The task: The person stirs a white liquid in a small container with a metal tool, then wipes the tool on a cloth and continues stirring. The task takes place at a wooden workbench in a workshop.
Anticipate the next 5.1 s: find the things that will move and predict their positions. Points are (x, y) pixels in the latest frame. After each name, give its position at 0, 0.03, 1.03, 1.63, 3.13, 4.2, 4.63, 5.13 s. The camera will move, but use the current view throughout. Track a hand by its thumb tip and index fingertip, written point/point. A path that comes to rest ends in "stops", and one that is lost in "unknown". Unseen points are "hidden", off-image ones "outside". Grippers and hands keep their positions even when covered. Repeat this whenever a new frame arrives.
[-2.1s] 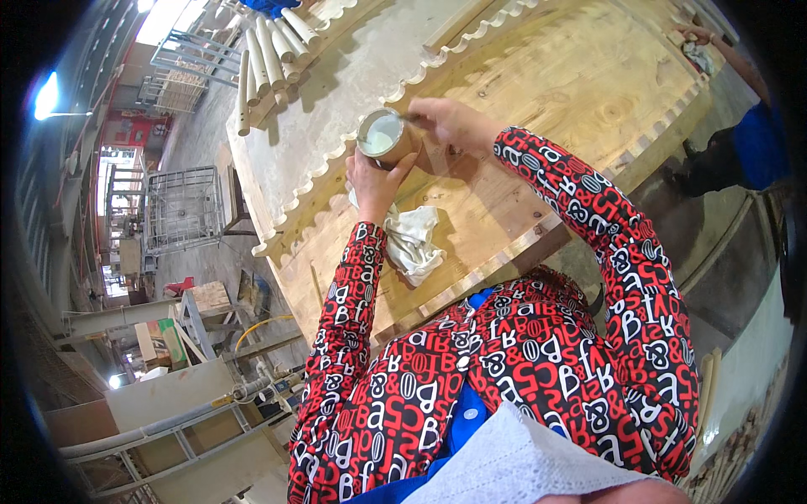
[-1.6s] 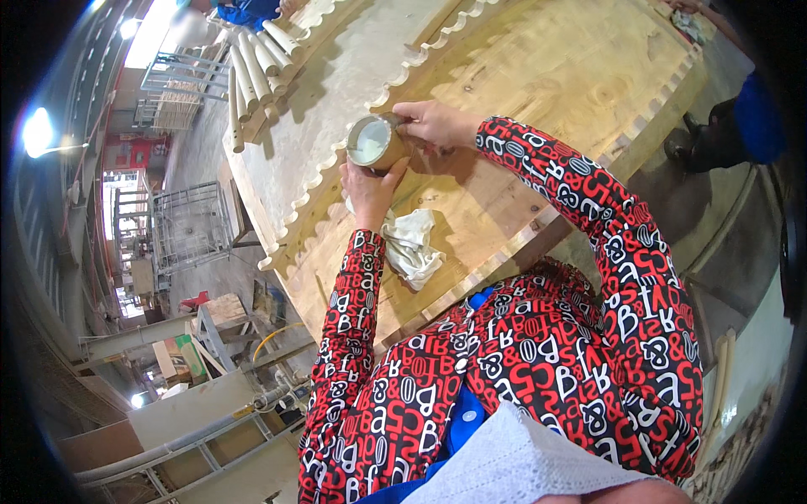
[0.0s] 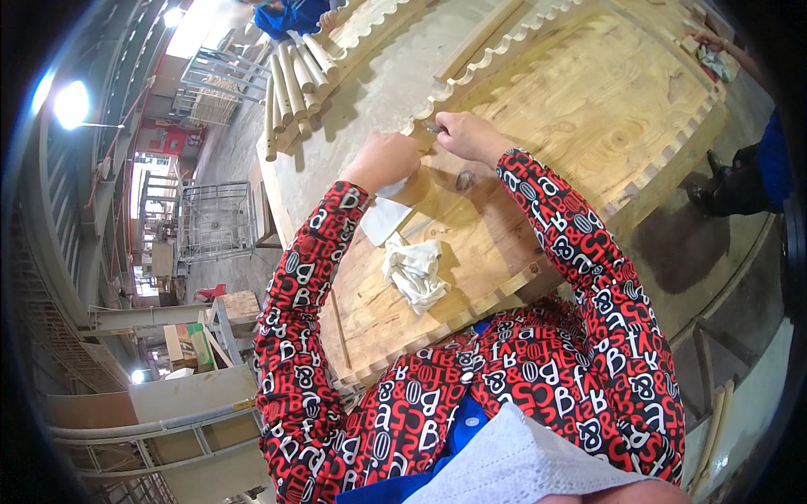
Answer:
flat metal blade tool: (432, 126) (433, 127) (416, 148) (401, 140) (407, 155) (430, 166) (428, 149) (427, 123)
left hand: (412, 158)/(404, 163) (412, 160)/(405, 164) (304, 250)/(301, 250) (411, 142)/(398, 141) (396, 215)/(371, 193) (419, 201)/(392, 180) stops
right hand: (440, 133)/(444, 129) (441, 134)/(444, 130) (421, 154)/(413, 154) (414, 146)/(415, 150) (415, 153)/(421, 147) (433, 169)/(441, 162) (417, 161)/(435, 159) (412, 137)/(421, 144)

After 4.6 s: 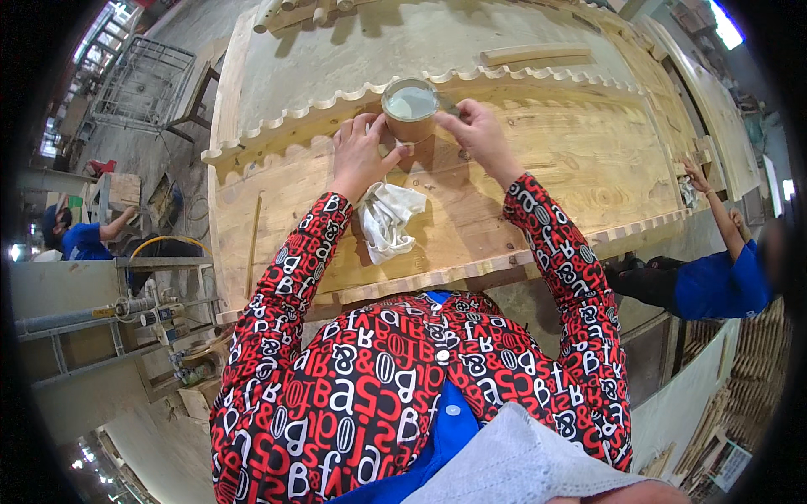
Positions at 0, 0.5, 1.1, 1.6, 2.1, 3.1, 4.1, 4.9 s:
flat metal blade tool: (451, 110) (471, 88) (455, 86) (445, 110) (454, 91) (467, 97) (472, 93) (465, 93)
right hand: (437, 114)/(449, 121) (448, 91)/(451, 101) (430, 95)/(436, 102) (429, 119)/(432, 125) (431, 97)/(435, 105) (449, 103)/(449, 106) stops

